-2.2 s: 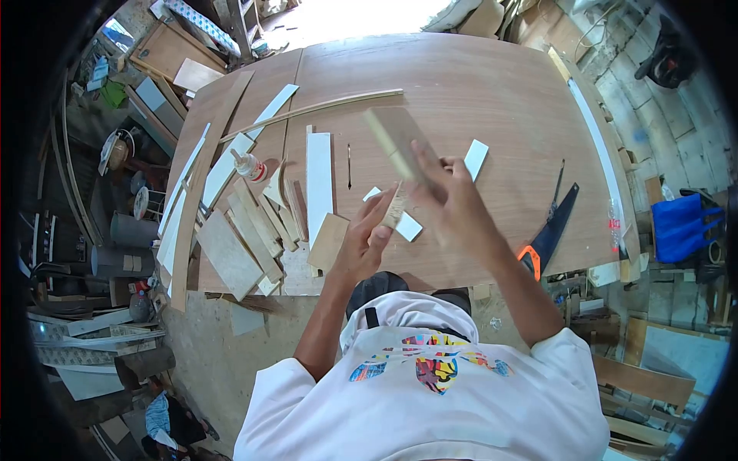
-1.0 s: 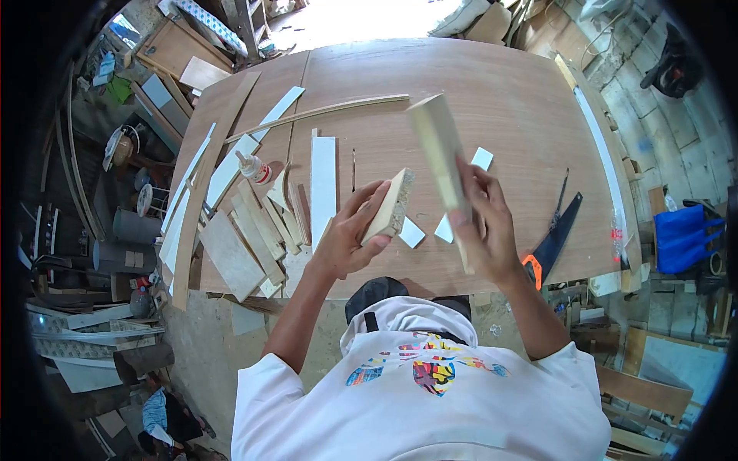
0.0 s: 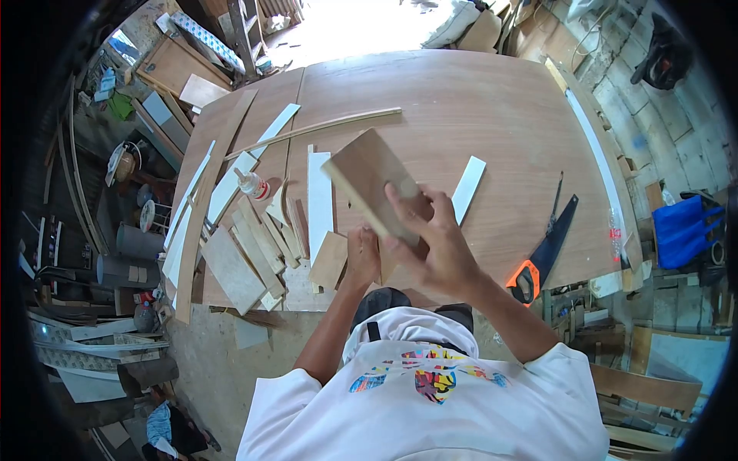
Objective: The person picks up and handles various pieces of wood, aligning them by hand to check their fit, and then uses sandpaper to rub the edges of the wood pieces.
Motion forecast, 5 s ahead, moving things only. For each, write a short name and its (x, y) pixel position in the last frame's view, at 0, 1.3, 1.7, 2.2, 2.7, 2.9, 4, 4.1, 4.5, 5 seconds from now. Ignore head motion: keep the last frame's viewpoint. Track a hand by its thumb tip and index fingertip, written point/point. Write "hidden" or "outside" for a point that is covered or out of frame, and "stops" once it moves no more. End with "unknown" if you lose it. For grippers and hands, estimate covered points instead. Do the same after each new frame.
wooden sanding board with maroon sandpaper: (382, 196) (426, 182) (444, 180) (422, 195) (429, 191) (394, 208) (382, 205) (375, 190) (407, 182) (375, 177)
small pale rectangular wood block: (386, 256) (399, 230) (394, 247) (385, 255) (381, 247) (379, 257) (361, 231) (379, 239) (373, 234) (387, 242)
left hand: (368, 221)/(391, 225) (378, 222)/(401, 227) (357, 241)/(393, 226) (325, 224)/(385, 204) (355, 253)/(385, 235) (361, 252)/(385, 228) (389, 246)/(388, 216) (396, 252)/(397, 227) (383, 245)/(383, 233) (395, 255)/(399, 234)
right hand: (399, 228)/(400, 180) (419, 212)/(426, 172) (439, 192)/(446, 169) (424, 249)/(434, 193) (427, 213)/(432, 174) (412, 247)/(413, 197) (388, 238)/(385, 189) (387, 226)/(389, 178) (408, 208)/(410, 164) (388, 221)/(386, 166)

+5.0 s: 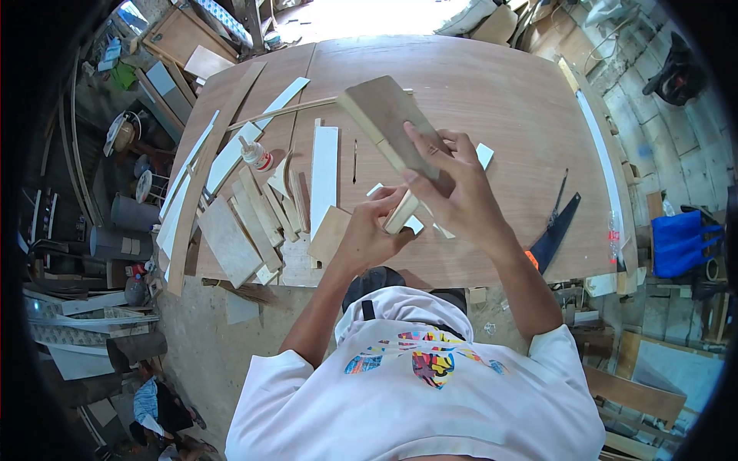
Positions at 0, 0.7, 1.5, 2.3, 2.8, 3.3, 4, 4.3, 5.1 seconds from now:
wooden sanding board with maroon sandpaper: (399, 144) (401, 158) (434, 175) (446, 163) (460, 172) (426, 204) (424, 169) (429, 150) (415, 182)
small pale rectangular wood block: (400, 214) (398, 216) (400, 225) (394, 207) (391, 235) (376, 220) (382, 211) (386, 198) (373, 197)
left hand: (408, 228)/(413, 208) (407, 228)/(415, 191) (397, 240)/(413, 202) (393, 245)/(408, 199) (379, 220)/(391, 219) (339, 182)/(374, 184) (374, 176)/(385, 200) (380, 165)/(379, 185) (366, 163)/(364, 176)
right hand: (408, 190)/(412, 134) (409, 184)/(411, 143) (445, 231)/(453, 171) (442, 201)/(456, 150) (462, 186)/(465, 155) (434, 235)/(438, 188) (427, 205)/(430, 154) (435, 183)/(439, 138) (433, 207)/(430, 161)

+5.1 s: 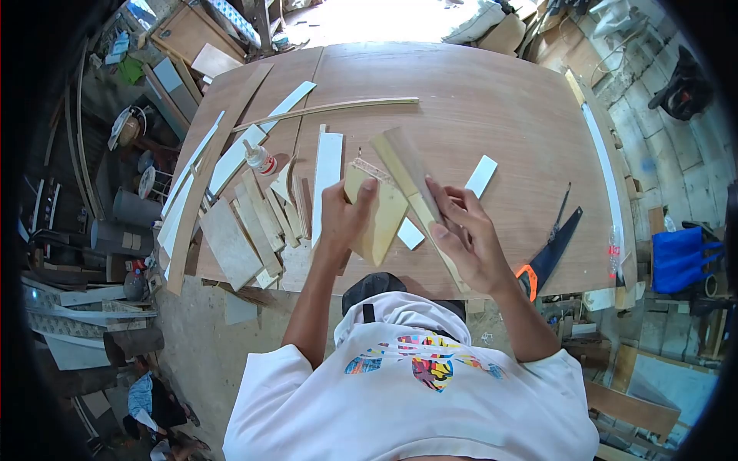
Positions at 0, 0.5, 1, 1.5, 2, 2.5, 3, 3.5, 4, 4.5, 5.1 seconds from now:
wooden sanding board with maroon sandpaper: (417, 201) (416, 233) (414, 225) (427, 277) (417, 323) (442, 289) (463, 232) (432, 160) (411, 169) (417, 145) (430, 155)
small pale rectangular wood block: (375, 211) (337, 205) (354, 217) (354, 227) (375, 231) (358, 210) (382, 216) (404, 221) (403, 249) (404, 228) (384, 223)
left hand: (369, 177)/(366, 189) (327, 171)/(335, 186) (344, 181)/(347, 197) (322, 176)/(352, 196) (369, 194)/(369, 212) (350, 193)/(379, 196) (349, 195)/(395, 190) (400, 222)/(421, 218) (389, 219)/(416, 212) (385, 219)/(413, 215) (349, 216)/(395, 199)
right hand: (434, 226)/(433, 179) (432, 250)/(422, 203) (431, 245)/(418, 199) (475, 326)/(466, 199) (453, 343)/(423, 228) (475, 318)/(435, 250) (468, 276)/(470, 220) (435, 206)/(441, 152) (425, 210)/(432, 158) (420, 185)/(425, 140) (425, 193)/(431, 152)

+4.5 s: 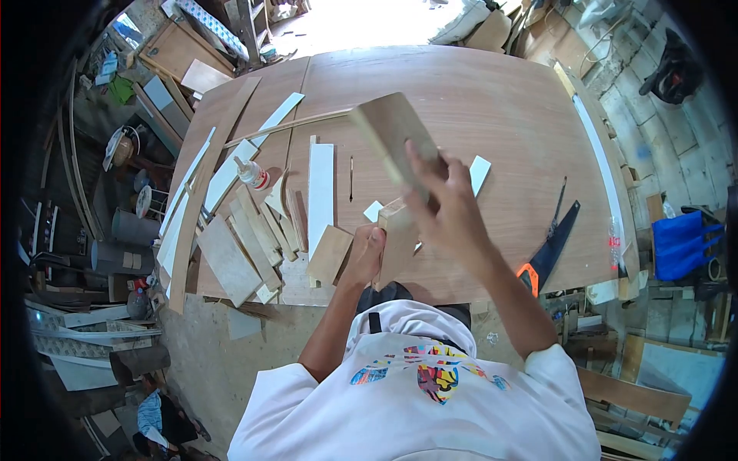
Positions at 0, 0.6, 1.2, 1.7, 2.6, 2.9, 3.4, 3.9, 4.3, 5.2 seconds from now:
wooden sanding board with maroon sandpaper: (402, 156) (417, 164) (379, 191) (392, 177) (424, 181) (400, 190) (407, 183) (412, 203) (420, 197) (420, 160)
small pale rectangular wood block: (397, 239) (376, 235) (387, 266) (385, 246) (392, 254) (391, 259) (387, 251) (385, 266) (394, 268) (400, 265)
left hand: (375, 233)/(406, 224) (339, 231)/(386, 210) (362, 235)/(390, 230) (354, 230)/(387, 219) (365, 246)/(401, 235) (369, 235)/(398, 231) (365, 246)/(394, 243) (345, 245)/(402, 235) (343, 237)/(416, 238) (350, 230)/(427, 241)
right hand: (408, 195)/(411, 149) (414, 204)/(418, 161) (393, 230)/(393, 182) (401, 206)/(403, 166) (420, 204)/(428, 169) (402, 224)/(409, 183) (405, 210)/(411, 174) (416, 213)/(416, 184) (427, 204)/(420, 178) (427, 169)/(422, 147)

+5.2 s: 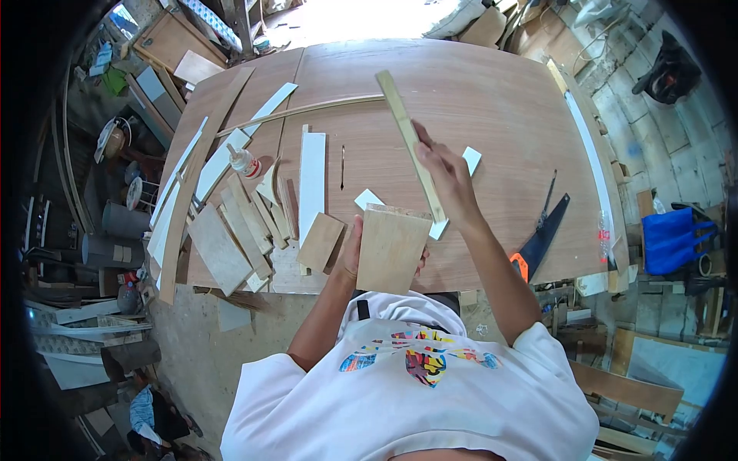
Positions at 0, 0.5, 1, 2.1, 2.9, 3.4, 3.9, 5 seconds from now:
wooden sanding board with maroon sandpaper: (413, 143) (470, 187) (454, 204) (439, 212) (462, 211) (455, 218) (430, 209) (436, 197)
small pale rectangular wood block: (392, 248) (368, 243) (376, 238) (389, 210) (394, 234) (407, 236) (410, 246) (401, 220)
left hand: (343, 212)/(419, 224) (336, 211)/(381, 213) (333, 204)/(402, 206) (312, 216)/(364, 188) (398, 215)/(385, 220) (420, 261)/(391, 210) (409, 270)/(397, 212) (404, 248)/(387, 187)
right hand: (420, 151)/(416, 131) (501, 200)/(459, 180) (503, 208)/(456, 203) (434, 239)/(433, 213) (456, 227)/(463, 191) (448, 229)/(455, 200) (417, 238)/(437, 192) (428, 221)/(450, 182)

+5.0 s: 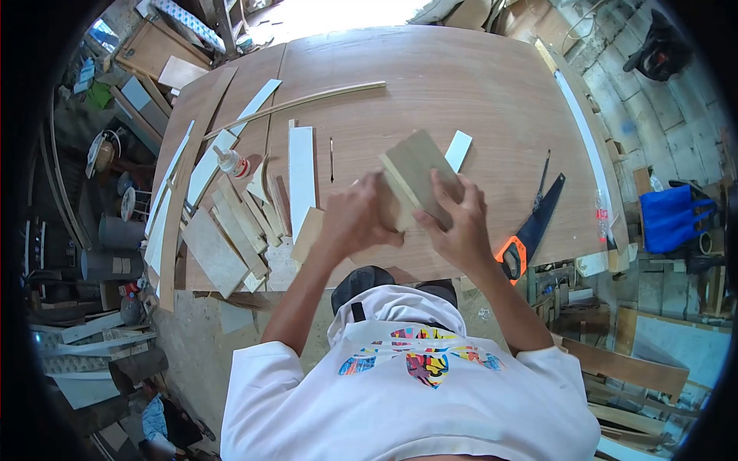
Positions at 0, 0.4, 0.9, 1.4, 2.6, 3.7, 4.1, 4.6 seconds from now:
wooden sanding board with maroon sandpaper: (424, 184) (431, 188) (456, 131) (492, 163) (488, 179) (453, 149) (470, 146) (495, 158)
small pale rectangular wood block: (390, 210) (377, 190) (444, 192) (460, 195) (413, 181) (410, 166) (439, 175) (416, 165)
left hand: (395, 238)/(374, 177) (391, 220)/(364, 167) (445, 230)/(424, 171) (466, 223)/(446, 168) (425, 208)/(394, 161) (425, 193)/(398, 137) (446, 198)/(422, 141) (428, 192)/(398, 141)
right hand: (418, 210)/(438, 169) (432, 211)/(444, 175) (452, 159)/(463, 126) (489, 183)/(497, 149) (484, 208)/(490, 171) (461, 179)/(463, 142) (469, 167)/(474, 132) (490, 187)/(494, 152)

